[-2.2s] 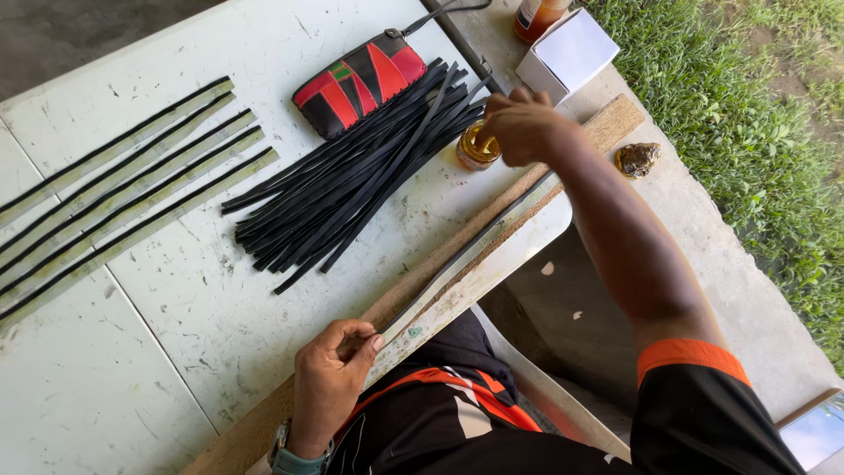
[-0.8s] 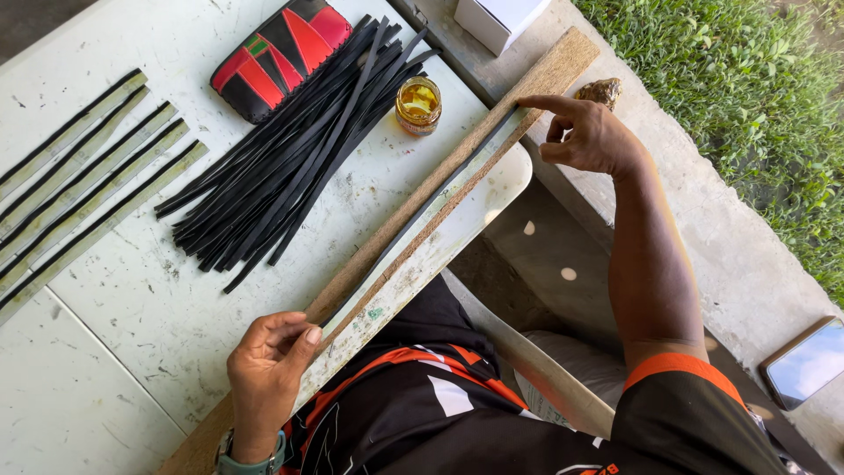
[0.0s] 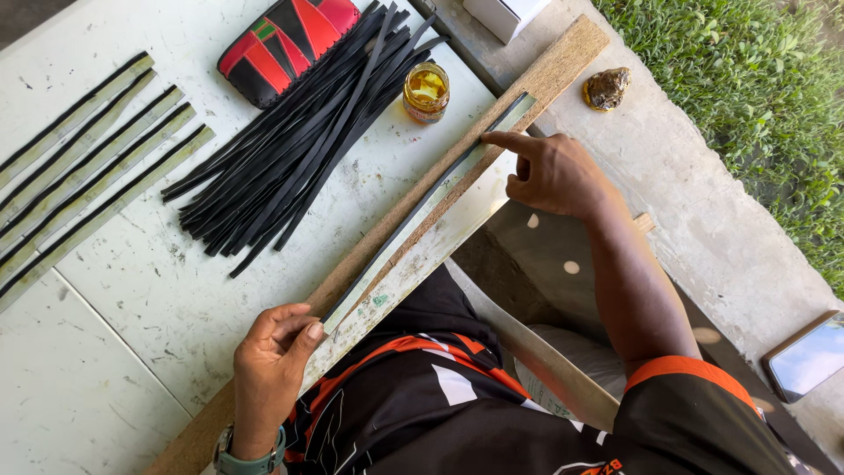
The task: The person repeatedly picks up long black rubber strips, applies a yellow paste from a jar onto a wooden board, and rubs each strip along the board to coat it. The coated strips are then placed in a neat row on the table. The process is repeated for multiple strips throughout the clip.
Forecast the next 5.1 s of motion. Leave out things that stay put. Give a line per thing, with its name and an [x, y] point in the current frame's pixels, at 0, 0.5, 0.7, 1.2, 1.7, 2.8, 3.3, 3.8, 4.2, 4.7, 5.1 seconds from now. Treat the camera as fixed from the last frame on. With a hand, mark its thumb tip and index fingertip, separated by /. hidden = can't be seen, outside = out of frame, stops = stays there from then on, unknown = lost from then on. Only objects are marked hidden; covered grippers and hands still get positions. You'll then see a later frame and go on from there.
black rubber strip coated with paste: [422, 207] [416, 223] [408, 223] [420, 215] [427, 210] [425, 214] [412, 224] stops
right hand: [520, 176]/[485, 135] [490, 113]/[440, 94] [468, 124]/[441, 105] [546, 198]/[490, 131] [517, 217]/[465, 157] [501, 204]/[478, 169] [474, 122]/[435, 105] [556, 236]/[479, 151] [494, 258]/[441, 196] [448, 299]/[393, 246] [462, 263]/[428, 220]

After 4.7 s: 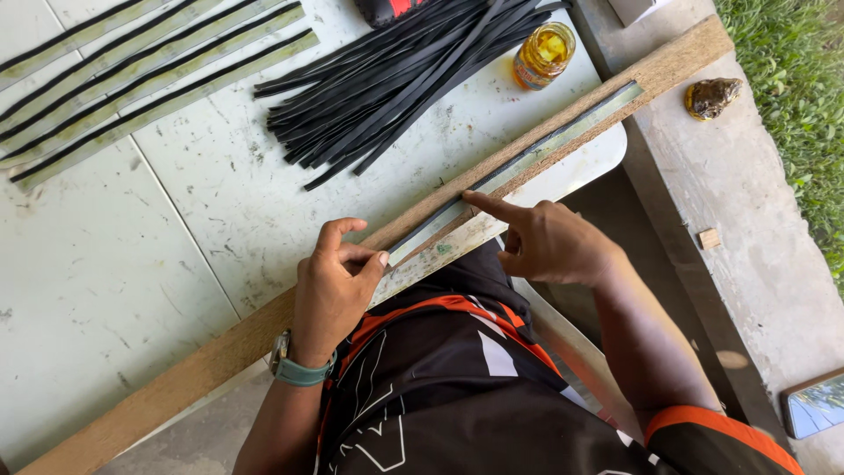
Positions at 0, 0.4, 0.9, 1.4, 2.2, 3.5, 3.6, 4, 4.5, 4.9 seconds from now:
black rubber strip coated with paste: [508, 170] [502, 168] [499, 178] [498, 168] [496, 166] [498, 166] [499, 165] [494, 174] [497, 172] [486, 164]
left hand: [382, 254]/[362, 223] [378, 252]/[361, 223] [381, 255]/[359, 220] [376, 250]/[351, 217] [373, 255]/[345, 218] [380, 258]/[369, 239] [380, 255]/[371, 244] [379, 257]/[371, 248] [368, 258]/[354, 238] [349, 255]/[323, 233]
right hand: [511, 255]/[467, 189] [528, 225]/[503, 175] [570, 105]/[538, 72] [623, 181]/[598, 99] [473, 284]/[425, 206] [482, 242]/[454, 191] [477, 243]/[453, 192] [512, 220]/[486, 192] [576, 194]/[565, 170] [638, 144]/[638, 109]

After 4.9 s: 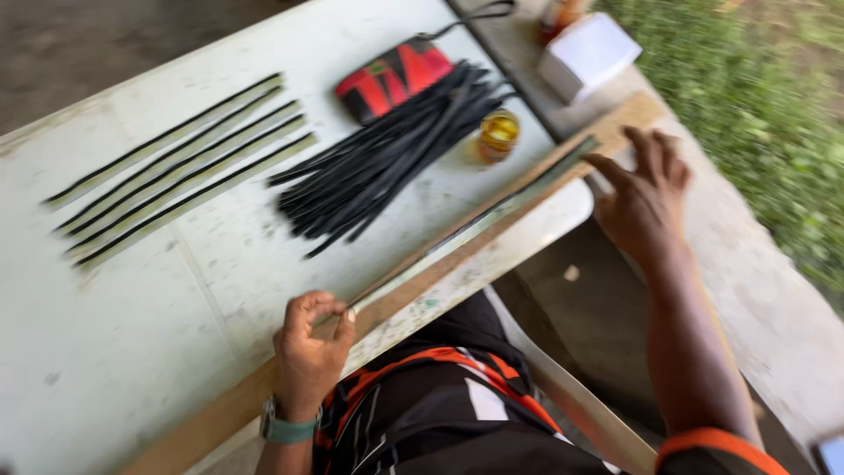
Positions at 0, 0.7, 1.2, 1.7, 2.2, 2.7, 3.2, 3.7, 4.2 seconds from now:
black rubber strip coated with paste: [472, 222] [157, 246] [114, 251] [114, 257] [115, 264] [141, 243] stops
glass jar of yellow paste: [496, 136] [496, 136] [496, 136] [496, 136] [496, 136] [496, 136] [496, 136] [499, 132] [500, 209]
jar lid crusted with brown paste: [648, 140] [648, 140] [648, 140] [648, 140] [648, 140] [648, 140] [648, 140] [677, 122] [554, 171]
left hand: [350, 312]/[327, 295] [39, 336]/outside outside outside outside outside [263, 170]/[252, 153] [517, 155]/[494, 115] [521, 248]/[502, 202]
right hand: [594, 185]/[585, 158] [330, 189]/[282, 176] [313, 185]/[273, 136] [320, 177]/[286, 126] [321, 180]/[283, 127] [341, 183]/[297, 131] [637, 115]/[687, 81] [640, 142]/[664, 115] [536, 213]/[523, 161]

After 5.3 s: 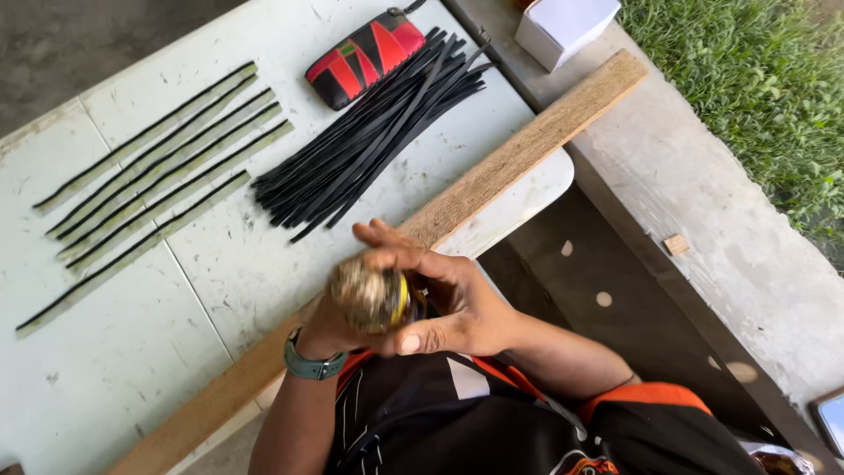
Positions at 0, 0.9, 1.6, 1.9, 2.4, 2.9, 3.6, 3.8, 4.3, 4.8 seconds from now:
glass jar of yellow paste: [390, 303] [397, 270] [424, 292] [437, 285] [449, 201] [532, 56] [533, 40] [542, 40] [521, 33] [507, 19]
jar lid crusted with brown paste: [364, 290] [392, 250] [442, 281] [459, 272] [486, 183] [546, 22] [547, 10] [556, 6] outside outside
left hand: [424, 329]/[417, 269] [414, 314]/[395, 278] [454, 322]/[449, 267] [462, 327]/[467, 266] [464, 258]/[427, 188] [418, 307]/[395, 255] [307, 379]/[278, 322] [306, 378]/[281, 321] [306, 382]/[278, 327] [306, 372]/[263, 341]
right hand: [409, 350]/[374, 267] [442, 311]/[422, 288] [450, 325]/[421, 266] [442, 313]/[441, 243] [471, 240]/[506, 146] [522, 42]/outside [531, 28]/outside [542, 29]/outside [521, 26]/outside [486, 167]/[489, 122]

